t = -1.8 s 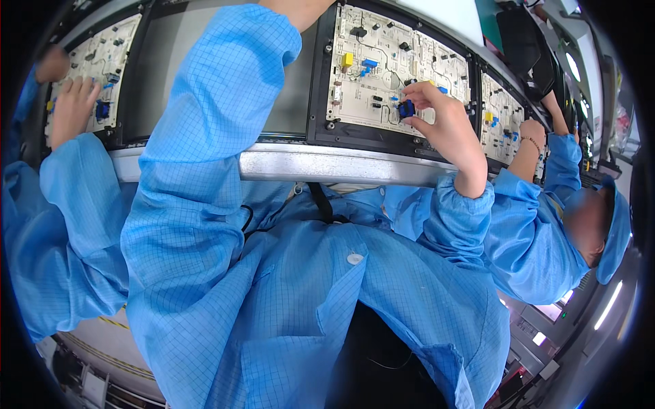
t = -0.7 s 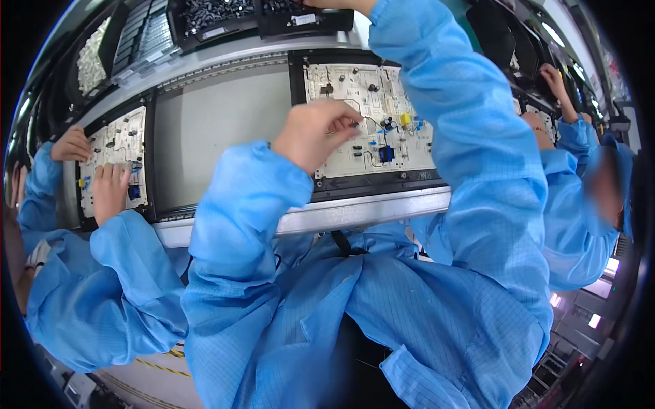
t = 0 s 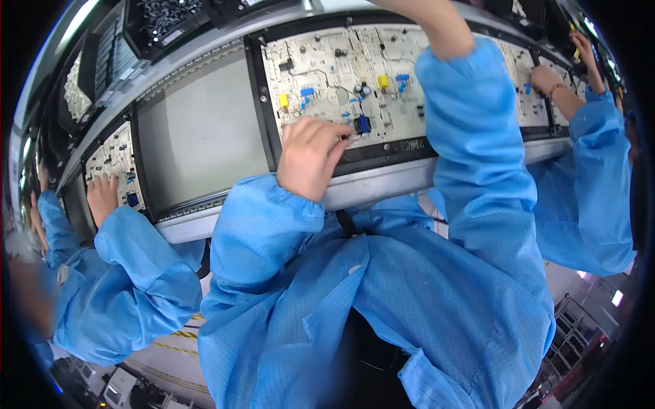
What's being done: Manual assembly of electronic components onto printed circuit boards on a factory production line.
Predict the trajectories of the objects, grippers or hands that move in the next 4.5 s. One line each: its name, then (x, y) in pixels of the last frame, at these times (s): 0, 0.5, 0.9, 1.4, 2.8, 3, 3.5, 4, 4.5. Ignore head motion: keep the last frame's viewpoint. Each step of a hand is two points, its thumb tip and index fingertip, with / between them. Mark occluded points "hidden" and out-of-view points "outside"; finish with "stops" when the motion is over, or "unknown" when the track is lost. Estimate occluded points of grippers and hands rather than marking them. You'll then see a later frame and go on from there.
small dark capacitor: (343, 137) (337, 133) (317, 140) (288, 152) stops
black cylindrical capacitor: hidden (400, 44) (384, 25) (405, 60) (399, 48) (397, 48) (380, 46) stops
black rectangular chip: hidden hidden hidden hidden (307, 24) (337, 41) (348, 46) (327, 60) (319, 61)
left hand: (347, 150)/(346, 139) (334, 141)/(329, 133) (319, 141)/(318, 129) (115, 53)/(108, 64) (304, 32)/(300, 19) (332, 46)/(330, 36) (341, 49)/(341, 41) (327, 66)/(326, 58) (217, 5)/(213, 3)
right hand: outside (395, 48)/(397, 38) (385, 43)/(383, 29) (416, 64)/(414, 52) (403, 46)/(397, 40) (400, 47)/(394, 40) outside outside outside

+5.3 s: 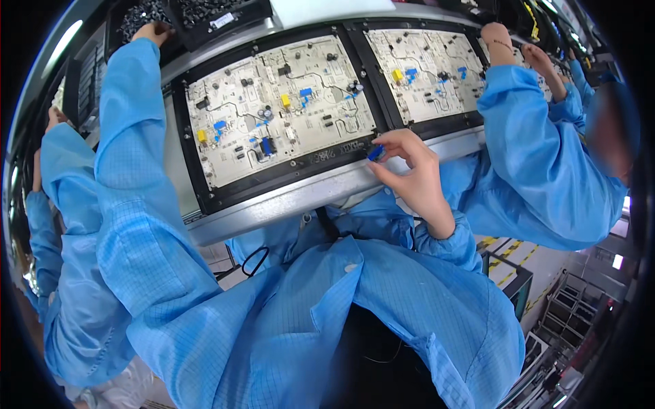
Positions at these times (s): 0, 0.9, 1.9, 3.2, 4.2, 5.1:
blue and black transformer: (376, 152) (366, 142) (357, 117) (344, 125) stops
small dark capacitor: hidden hidden hidden (338, 145) (309, 127) (301, 134)
left hand: (169, 32)/(163, 28) (161, 30)/(159, 28) outside/(157, 3) (335, 148)/(340, 135) (322, 136)/(322, 126) (315, 135)/(316, 129)
right hand: (375, 164)/(377, 141) (363, 156)/(368, 124) (362, 126)/(360, 105) outside (421, 130)/(430, 114) (416, 127)/(424, 110)

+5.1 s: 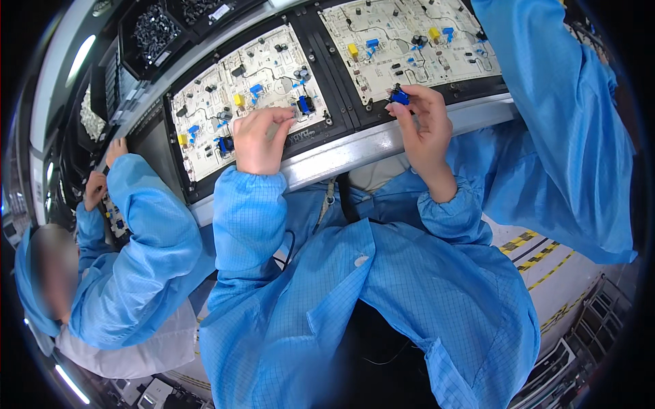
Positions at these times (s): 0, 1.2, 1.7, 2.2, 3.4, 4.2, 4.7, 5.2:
blue and black transformer: (399, 96) (380, 93) (354, 109) (371, 36) (396, 41) (407, 51) (414, 60) (404, 66)
left hand: (290, 121)/(289, 116) (282, 132)/(284, 126) (276, 135)/(273, 130) (123, 45)/(119, 46) (128, 62)/(120, 70) (146, 36)/(138, 41) unknown
right hand: (397, 106)/(404, 85) (388, 100)/(383, 78) (368, 108)/(361, 88) (384, 58)/(389, 23) (417, 63)/(402, 36) (422, 69)/(412, 48) (427, 78)/(416, 58) (420, 79)/(409, 61)

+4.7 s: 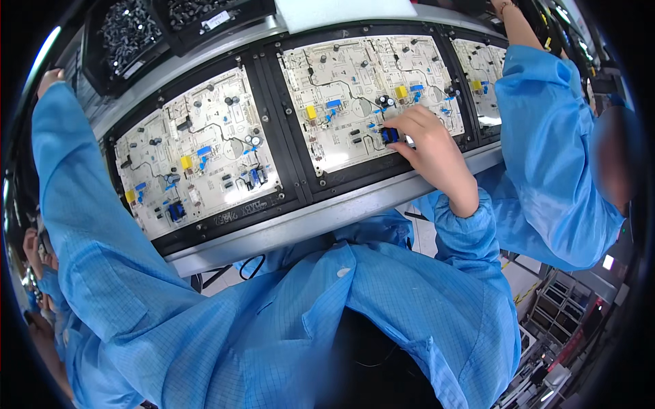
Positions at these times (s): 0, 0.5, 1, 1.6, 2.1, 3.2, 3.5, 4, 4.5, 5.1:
blue and black transformer: (390, 135) (380, 139) (333, 152) stops
black rectangular chip: hidden hidden (186, 93) (295, 101) (283, 76) (294, 79) (279, 89) (251, 97) stops
black cylindrical capacitor: hidden hidden hidden hidden (391, 97) (343, 63) (328, 68) (311, 72) (303, 73) (303, 82)
right hand: (397, 145)/(391, 125) (390, 145)/(383, 127) outside outside (389, 99)/(385, 80) (346, 52)/(339, 47) (331, 59)/(322, 56) (317, 63)/(313, 61) (318, 66)/(314, 59) outside

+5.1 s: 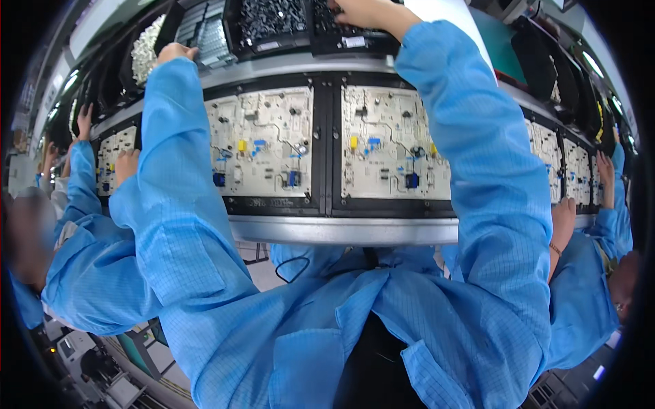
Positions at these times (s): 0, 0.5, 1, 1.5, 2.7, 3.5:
black rectangular chip: hidden hidden (326, 81) (411, 108) (421, 105) (420, 105)
black cylindrical capacitor: hidden hidden hidden (467, 156) (470, 184) (489, 121)
left hand: (196, 50)/(186, 53) (197, 23)/(188, 28) (321, 89)/(317, 78) (407, 106)/(406, 99) (419, 106)/(418, 99) (416, 105)/(417, 97)
right hand: (339, 19)/(342, 10) (338, 15)/(337, 10) (389, 70)/(394, 62) (464, 163)/(469, 158) (471, 188)/(475, 184) (488, 126)/(494, 114)

